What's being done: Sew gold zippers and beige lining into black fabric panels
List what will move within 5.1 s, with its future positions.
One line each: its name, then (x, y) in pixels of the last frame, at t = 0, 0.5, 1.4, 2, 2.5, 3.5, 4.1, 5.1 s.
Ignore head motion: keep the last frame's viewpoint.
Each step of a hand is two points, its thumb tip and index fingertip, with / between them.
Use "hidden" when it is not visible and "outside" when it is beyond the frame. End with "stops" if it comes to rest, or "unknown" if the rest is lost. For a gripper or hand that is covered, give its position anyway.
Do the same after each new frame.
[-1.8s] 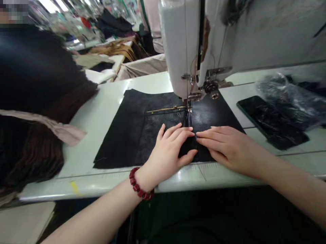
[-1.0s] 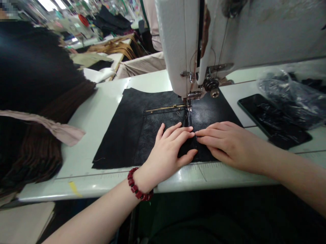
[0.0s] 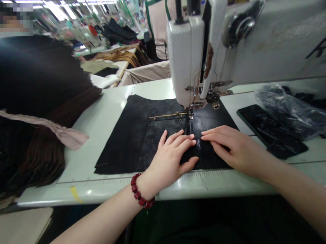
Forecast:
black fabric panel with sewn gold zipper: (161, 133) (159, 133) (161, 123) (161, 115) stops
left hand: (197, 159)/(197, 146) (197, 159)/(197, 145) (194, 145)/(194, 133) (193, 135)/(192, 125) (193, 135)/(192, 126) (193, 134)/(193, 125) (186, 131)/(195, 128) (186, 128)/(193, 124)
right hand: (213, 145)/(201, 140) (204, 143)/(193, 132) (200, 130)/(194, 122) (198, 120)/(194, 114) (198, 121)/(194, 114) (204, 127)/(194, 127) (205, 127)/(193, 126) (204, 127)/(190, 125)

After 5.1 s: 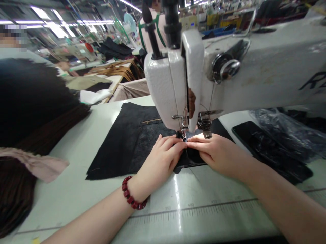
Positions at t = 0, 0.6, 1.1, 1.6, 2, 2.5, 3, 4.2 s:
black fabric panel with sewn gold zipper: (153, 138) (151, 135) (151, 135) (151, 135) (151, 136) (150, 136) (151, 138) (150, 131)
left hand: (180, 152)/(188, 147) (180, 153)/(187, 144) (178, 159)/(188, 153) (178, 159)/(187, 151) (178, 159)/(188, 154) (180, 158)/(188, 153) (176, 167)/(192, 163) (174, 155)/(188, 155)
right hand: (200, 149)/(184, 147) (199, 151)/(184, 147) (203, 150)/(191, 147) (200, 151)/(189, 149) (200, 151)/(190, 150) (198, 151)/(190, 149) (198, 162)/(188, 146) (198, 149)/(190, 141)

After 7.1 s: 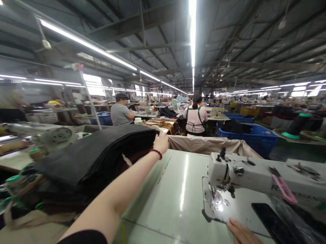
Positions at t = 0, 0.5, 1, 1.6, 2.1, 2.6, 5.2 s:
plain black fabric panel with curved edge: (97, 148) (81, 123) (50, 76) (163, 211) (176, 194) (175, 190) (184, 182)

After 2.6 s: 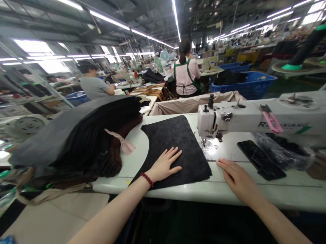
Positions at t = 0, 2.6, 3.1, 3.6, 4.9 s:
plain black fabric panel with curved edge: (168, 148) (177, 139) stops
left hand: (181, 169)/(182, 152) outside/(233, 164) (173, 211)/(176, 175) (138, 149)/(138, 153) (197, 158)/(191, 160)

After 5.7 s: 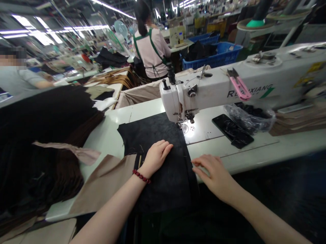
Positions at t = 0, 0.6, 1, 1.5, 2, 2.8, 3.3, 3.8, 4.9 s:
black pocket piece with gold zipper and beige lining: (145, 178) (146, 177) (147, 178) (149, 168) (150, 166) (151, 162) stops
left hand: (172, 145)/(167, 153) (173, 146)/(168, 154) (168, 142)/(162, 151) (175, 136)/(170, 140) (177, 136)/(171, 138) (178, 135)/(171, 137) (178, 136)/(171, 137) (178, 142)/(183, 138) (178, 143)/(182, 138)
right hand: (197, 168)/(193, 165) (221, 194)/(232, 203) (197, 193)/(178, 182) (191, 183)/(178, 174) (191, 186)/(180, 175) (191, 182)/(180, 172) (191, 182)/(180, 172) (190, 183)/(180, 171) (201, 193)/(187, 174)

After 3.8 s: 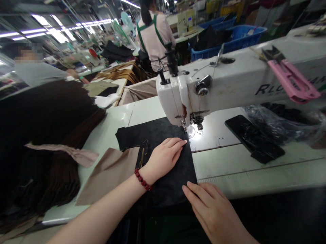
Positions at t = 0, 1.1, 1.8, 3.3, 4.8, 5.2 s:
plain black fabric panel with curved edge: (148, 133) (148, 133) (148, 133) (145, 125) (154, 129) (154, 129)
black pocket piece with gold zipper and beige lining: (149, 171) (151, 171) (150, 168) (149, 156) (151, 162) (152, 162)
left hand: (182, 149)/(188, 144) (182, 150)/(187, 143) (184, 154)/(188, 144) (183, 152)/(187, 141) (178, 191)/(190, 182) (178, 192)/(191, 182)
right hand: (195, 203)/(184, 187) (208, 216)/(192, 192) (203, 214)/(190, 196) (197, 140)/(195, 138) (214, 204)/(197, 191) (212, 205)/(196, 192)

